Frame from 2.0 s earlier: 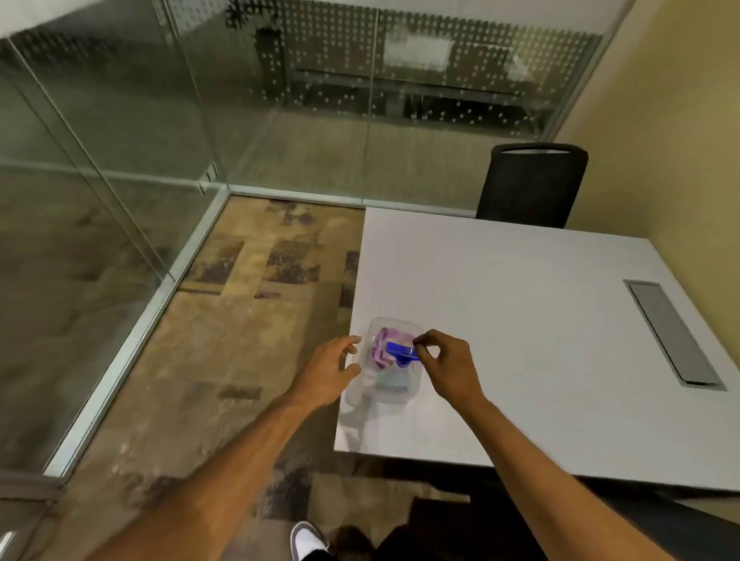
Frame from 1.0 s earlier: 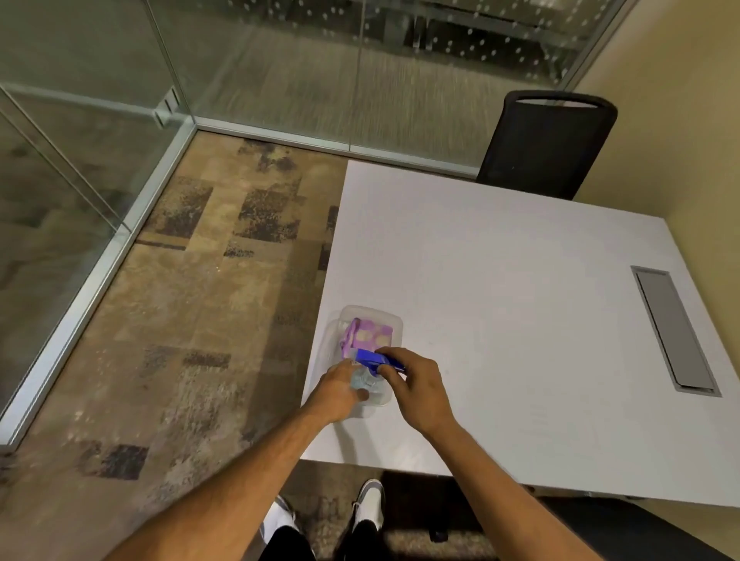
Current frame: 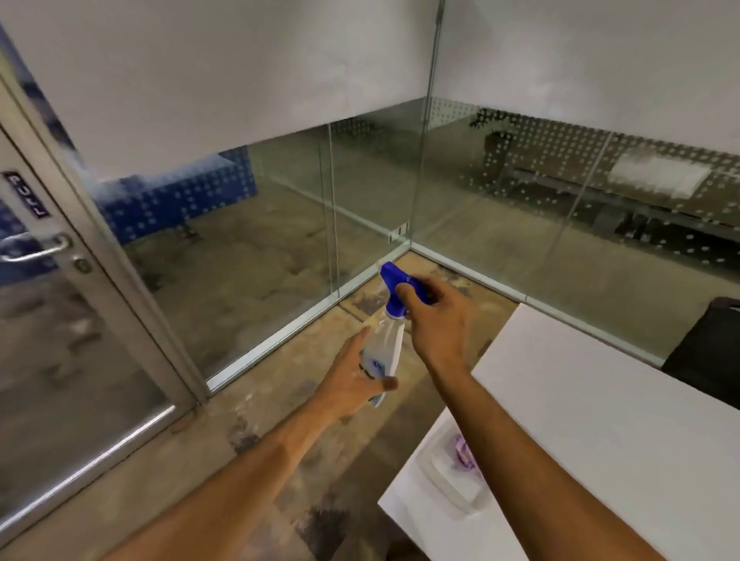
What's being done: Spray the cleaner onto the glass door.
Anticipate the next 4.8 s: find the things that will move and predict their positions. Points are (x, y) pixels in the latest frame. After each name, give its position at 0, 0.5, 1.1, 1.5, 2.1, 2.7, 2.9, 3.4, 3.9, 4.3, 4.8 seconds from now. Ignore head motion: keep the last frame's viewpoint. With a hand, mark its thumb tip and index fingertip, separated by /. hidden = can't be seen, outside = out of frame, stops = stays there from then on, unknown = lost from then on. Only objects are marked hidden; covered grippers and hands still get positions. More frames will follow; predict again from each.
clear spray bottle with blue trigger head: (387, 333) (205, 305) outside outside outside outside outside outside outside outside outside
left hand: (400, 384)/(369, 326) (237, 377)/(211, 320) (12, 358)/outside outside outside outside outside outside outside outside outside
right hand: (404, 287)/(405, 276) (196, 256)/(189, 245) outside outside outside outside outside outside outside outside outside

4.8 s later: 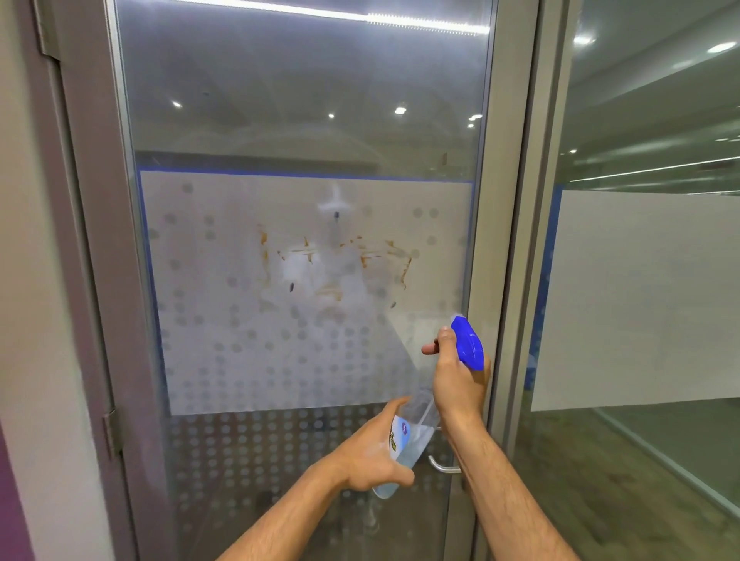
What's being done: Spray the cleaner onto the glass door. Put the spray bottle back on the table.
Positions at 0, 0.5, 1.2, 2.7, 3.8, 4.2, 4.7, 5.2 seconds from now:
clear spray bottle with blue trigger head: (424, 408) (374, 396) (312, 384) outside hidden hidden hidden hidden
left hand: (412, 482)/(416, 403) (360, 461)/(358, 388) (307, 445)/(310, 380) outside unknown
right hand: (450, 330)/(430, 355) (385, 315)/(370, 339) (321, 308)/(313, 331) (497, 560)/(499, 550) unknown

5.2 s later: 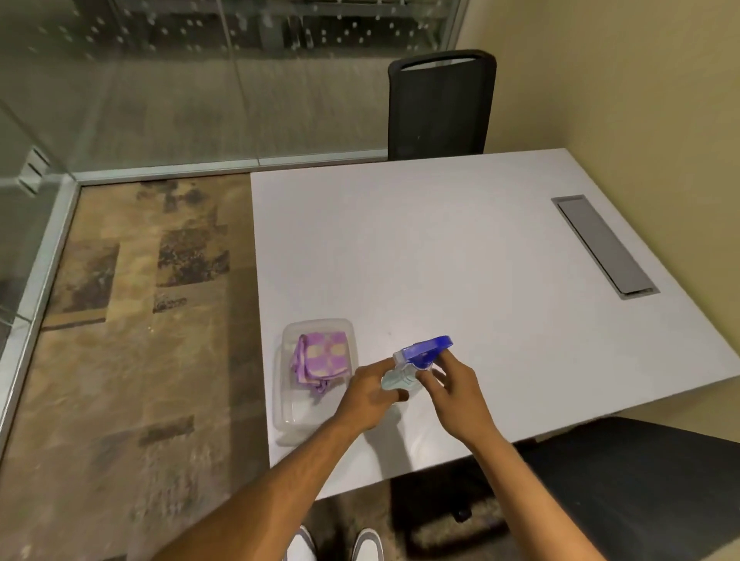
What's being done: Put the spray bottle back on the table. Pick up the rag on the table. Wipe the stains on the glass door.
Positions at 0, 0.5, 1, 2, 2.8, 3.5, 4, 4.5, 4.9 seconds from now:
purple and white patterned rag: (321, 357) (321, 357) (321, 357) (320, 354) (241, 406) outside hidden hidden hidden
left hand: (406, 398)/(415, 367) (408, 401)/(413, 373) (324, 384)/(323, 362) (300, 340)/(320, 345) (220, 397)/(200, 361) unknown
right hand: (421, 370)/(412, 355) (429, 380)/(420, 360) (390, 429)/(382, 434) (315, 367)/(317, 342) (237, 365)/(240, 378) outside unknown

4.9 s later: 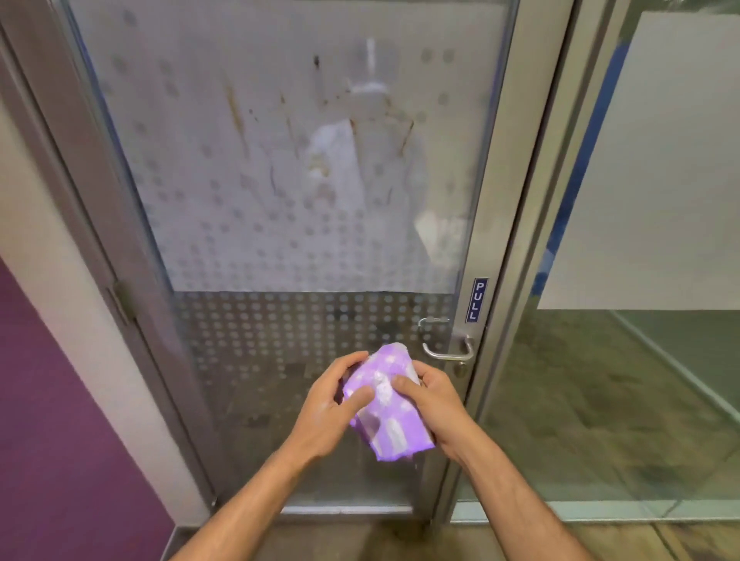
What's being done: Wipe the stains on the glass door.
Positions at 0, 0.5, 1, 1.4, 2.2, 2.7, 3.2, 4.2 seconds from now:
purple and white patterned rag: (387, 401) (319, 333) (273, 284) (306, 247) (273, 210) (328, 228) (411, 213) (431, 205)
left hand: (372, 392)/(368, 357) (314, 329)/(319, 312) (269, 274)/(272, 259) (239, 202)/(216, 159) (236, 187)/(197, 140) stops
right hand: (390, 385)/(382, 375) (330, 335)/(344, 297) (278, 289)/(293, 276) (310, 250)/(320, 234) (275, 230)/(278, 191) (323, 255)/(332, 209) (408, 209)/(424, 205) (428, 202)/(441, 196)

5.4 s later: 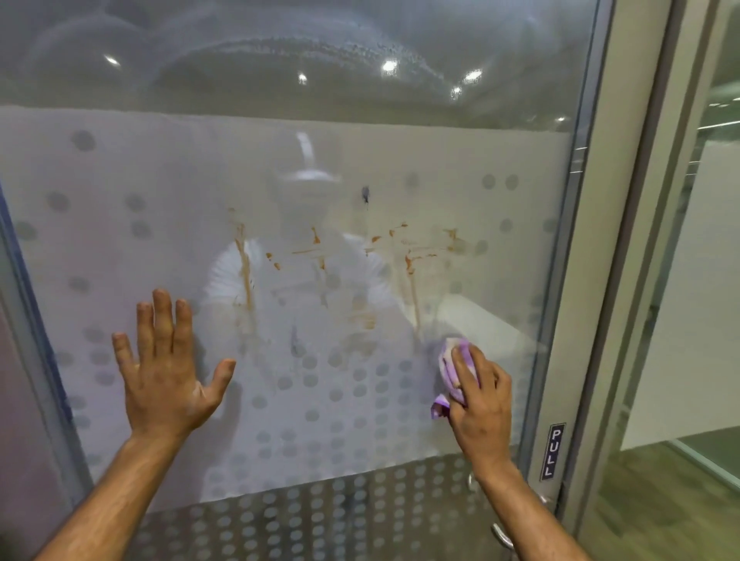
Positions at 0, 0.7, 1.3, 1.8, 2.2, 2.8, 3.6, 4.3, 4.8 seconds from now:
purple and white patterned rag: (456, 374) (454, 291) (505, 230) (453, 249) (464, 306) (392, 334) (378, 336) (359, 358) (306, 317)
right hand: (459, 396)/(465, 349) (460, 298)/(455, 264) (512, 241)/(515, 199) (430, 263)/(445, 226) (444, 323)/(457, 287) (388, 367)/(395, 305) (366, 347)/(392, 312) (356, 392)/(341, 339) (305, 332)/(309, 280)

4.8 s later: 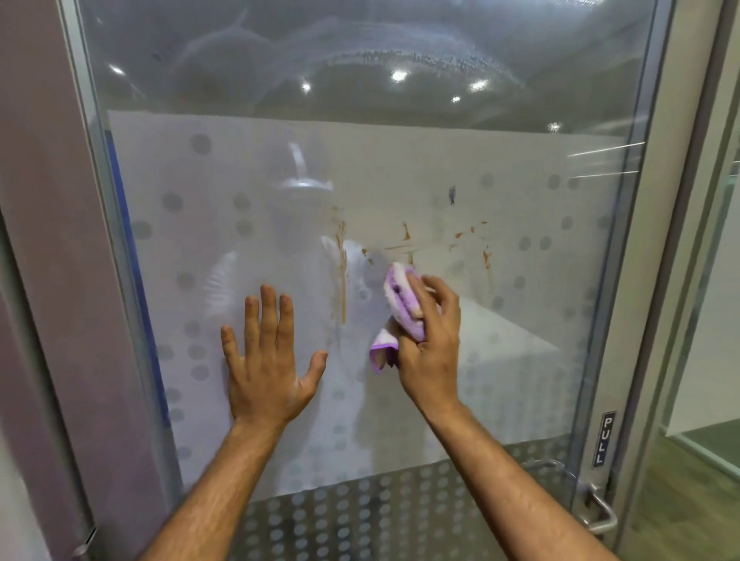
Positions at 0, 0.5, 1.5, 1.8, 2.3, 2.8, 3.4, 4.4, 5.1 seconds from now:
purple and white patterned rag: (402, 309) (349, 340) (506, 274) (477, 310) (521, 272) (495, 205) (515, 288) (486, 191) (483, 279)
left hand: (317, 347)/(276, 294) (318, 347)/(276, 295) (318, 347)/(276, 295) (318, 347)/(276, 295) (318, 349)/(277, 294) (318, 348)/(275, 294) (317, 266)/(270, 193) (321, 281)/(285, 212) (321, 280)/(286, 211)
right hand: (401, 323)/(405, 274) (341, 388)/(337, 322) (496, 279)/(516, 247) (441, 330)/(472, 288) (510, 288)/(530, 251) (464, 219)/(486, 181) (487, 305)/(510, 268) (473, 198)/(478, 163) (463, 293)/(475, 257)

